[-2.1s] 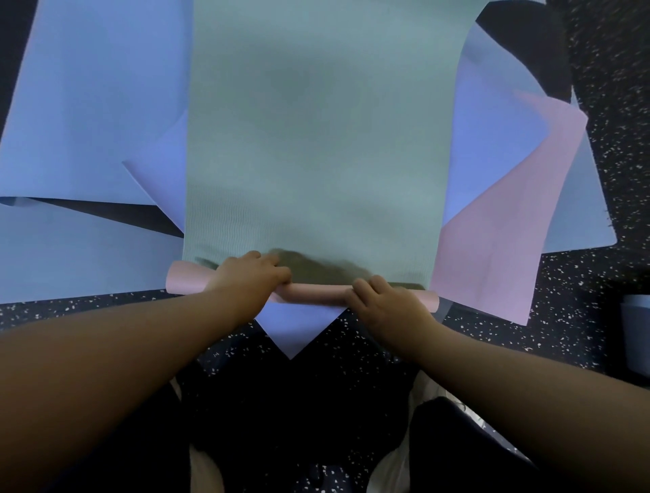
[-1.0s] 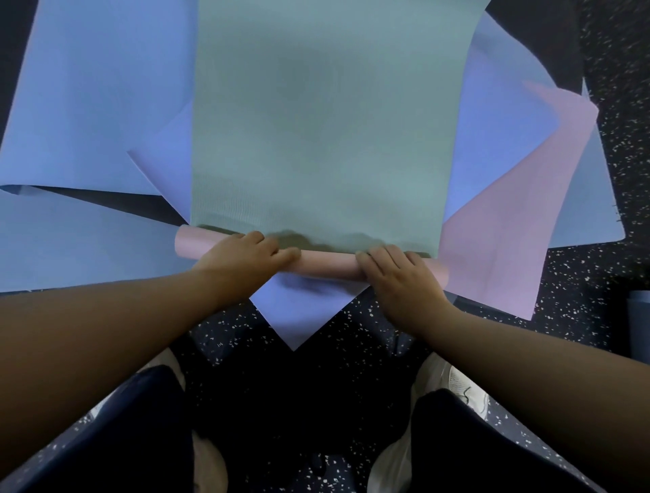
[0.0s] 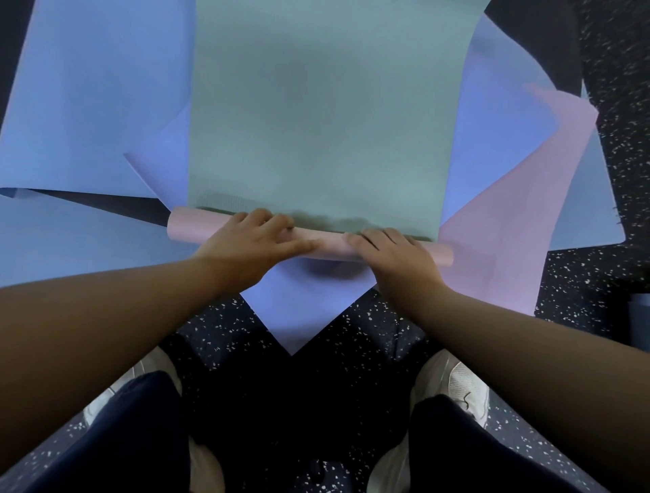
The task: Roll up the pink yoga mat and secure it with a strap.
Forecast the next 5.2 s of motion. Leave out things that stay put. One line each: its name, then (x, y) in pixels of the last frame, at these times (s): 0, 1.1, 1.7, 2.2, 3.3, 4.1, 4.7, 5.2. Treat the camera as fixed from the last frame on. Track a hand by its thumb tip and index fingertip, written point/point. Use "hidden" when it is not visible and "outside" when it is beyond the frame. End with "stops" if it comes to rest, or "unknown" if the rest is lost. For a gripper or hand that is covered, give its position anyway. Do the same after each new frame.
pink yoga mat with green underside: (318, 144) (321, 130) (322, 118) (316, 141) (308, 167) (309, 159) (306, 150) (307, 142)
left hand: (246, 256)/(304, 240) (270, 219)/(320, 196) (267, 212)/(312, 177) (254, 247)/(309, 224) (264, 283)/(297, 236) (263, 234)/(310, 205) (280, 255)/(305, 221) (274, 221)/(307, 187)
right hand: (383, 259)/(354, 241) (385, 271)/(369, 229) (385, 234)/(368, 190) (399, 267)/(384, 237) (397, 279)/(375, 251) (375, 268)/(358, 246) (368, 276)/(358, 216) (368, 246)/(360, 191)

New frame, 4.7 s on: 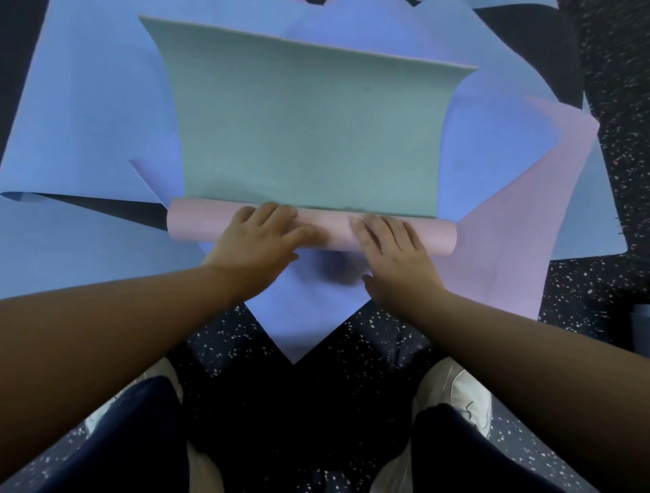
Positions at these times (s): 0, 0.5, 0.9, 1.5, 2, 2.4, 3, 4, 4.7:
pink yoga mat with green underside: (311, 158) (312, 150) (313, 152) (310, 224) (310, 219) (309, 216) (315, 211) (318, 192) (322, 181)
left hand: (283, 262)/(309, 229) (278, 227)/(310, 194) (277, 218)/(313, 184) (267, 286)/(316, 268) (272, 301)/(308, 247) (281, 287)/(312, 243) (282, 261)/(305, 225) (285, 240)/(303, 197) (275, 197)/(313, 146)
right hand: (370, 283)/(361, 224) (370, 254)/(363, 199) (380, 241)/(369, 199) (375, 301)/(365, 278) (379, 294)/(369, 261) (373, 265)/(369, 247) (373, 243)/(368, 234) (369, 251)/(365, 195) (377, 215)/(379, 171)

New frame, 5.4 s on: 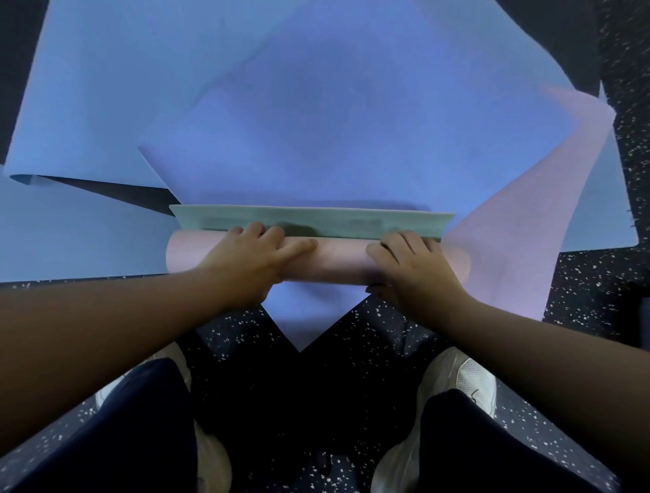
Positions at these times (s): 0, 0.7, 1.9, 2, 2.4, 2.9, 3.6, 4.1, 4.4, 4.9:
pink yoga mat with green underside: (323, 254) (323, 239) (320, 245) (320, 244) (321, 230) (317, 231) (332, 205) (226, 225) (75, 411) outside
black elastic strap: hidden hidden hidden (334, 329) (351, 289) (364, 272) (396, 216) (373, 179) (103, 388) outside
left hand: (275, 280)/(306, 238) (289, 266)/(309, 203) (273, 276)/(315, 220) (272, 278)/(314, 222) (287, 249)/(346, 225) (344, 259)/(348, 218) (326, 235)/(348, 153) (214, 291)/(197, 163) (150, 415)/(103, 251) unknown
right hand: (376, 294)/(380, 251) (372, 253)/(377, 217) (366, 376)/(348, 342) (355, 351)/(348, 324) (369, 294)/(366, 274) (394, 286)/(391, 260) (439, 230)/(436, 195) (437, 234)/(444, 117) (157, 417)/(139, 259) unknown

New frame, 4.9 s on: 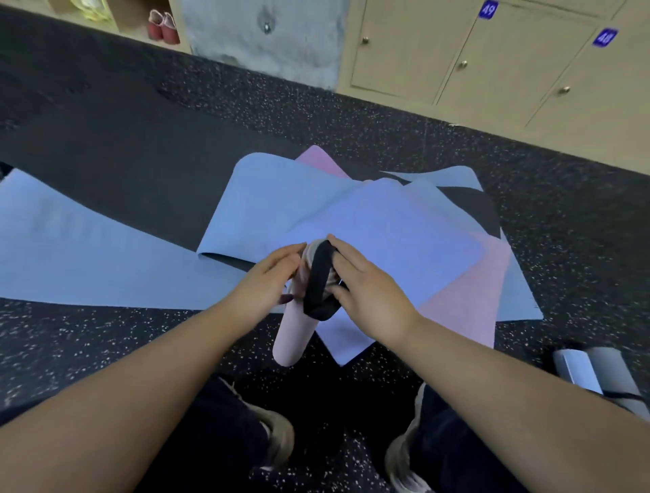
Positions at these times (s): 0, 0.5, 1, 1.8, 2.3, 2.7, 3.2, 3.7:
pink yoga mat with green underside: (298, 313) (285, 348) (290, 321) (296, 299) (306, 297) (301, 293) (300, 292) (301, 286)
black elastic strap: (320, 281) (291, 306) (304, 285) (276, 285) (290, 293) (306, 291) (315, 293) (305, 295)
left hand: (302, 262)/(315, 246) (287, 266)/(298, 268) (297, 258)/(301, 265) (264, 249)/(259, 255) (284, 295)/(304, 265) (316, 303)/(309, 249) (308, 297)/(305, 247) (302, 289)/(284, 253)
right hand: (337, 282)/(323, 247) (307, 303)/(288, 263) (295, 303)/(302, 258) (277, 315)/(290, 261) (297, 302)/(303, 261) (298, 301)/(298, 257) (335, 273)/(329, 257) (324, 285)/(325, 260)

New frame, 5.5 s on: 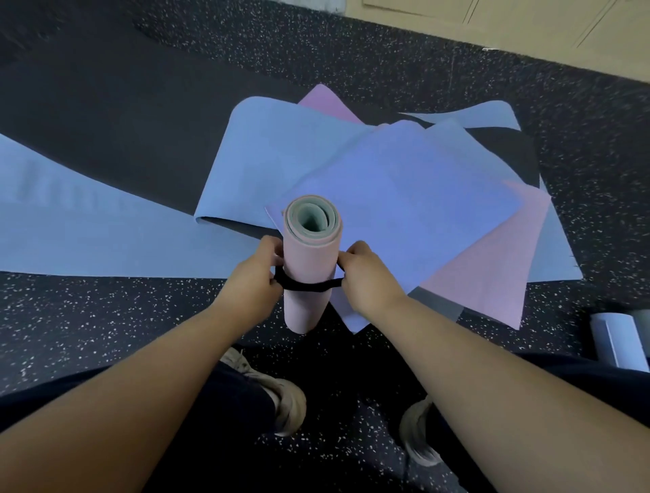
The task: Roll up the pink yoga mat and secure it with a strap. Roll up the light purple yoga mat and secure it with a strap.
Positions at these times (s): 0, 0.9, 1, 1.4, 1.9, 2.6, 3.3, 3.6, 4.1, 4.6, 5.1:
pink yoga mat with green underside: (310, 262) (351, 250) (361, 254) (468, 221) (645, 272) outside (586, 379) (573, 380) (560, 387) (591, 401) (582, 345)
black elastic strap: (308, 285) (351, 334) (374, 364) (627, 437) outside outside (646, 435) (615, 446) (605, 452) outside hidden
left hand: (272, 277)/(284, 250) (333, 203)/(360, 198) (360, 206)/(385, 204) outside unknown
right hand: (344, 263)/(335, 260) (356, 313)/(439, 189) (373, 326)/(475, 171) outside outside outside (632, 489)/outside outside outside/(638, 488) outside outside

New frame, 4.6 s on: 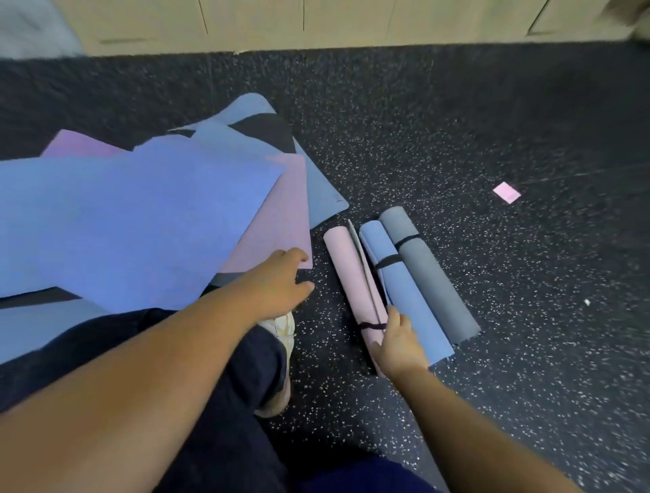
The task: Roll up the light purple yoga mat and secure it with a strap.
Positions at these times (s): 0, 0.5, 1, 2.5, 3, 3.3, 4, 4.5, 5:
pink yoga mat with green underside: (360, 292) (331, 249) stops
light purple yoga mat: (157, 219) (157, 219) (157, 219) (157, 219) (141, 217) (120, 201) (78, 44) (97, 27) (66, 51)
left hand: (313, 281)/(309, 253) (143, 246)/(133, 211) outside (148, 321)/(134, 305) (113, 301)/(62, 293) (77, 279)/(72, 246) outside outside outside
right hand: (374, 336)/(391, 305) (231, 251)/(246, 189) (85, 259)/(106, 204) (165, 302)/(158, 280) (138, 299)/(112, 276) (90, 269)/(48, 240) outside outside outside

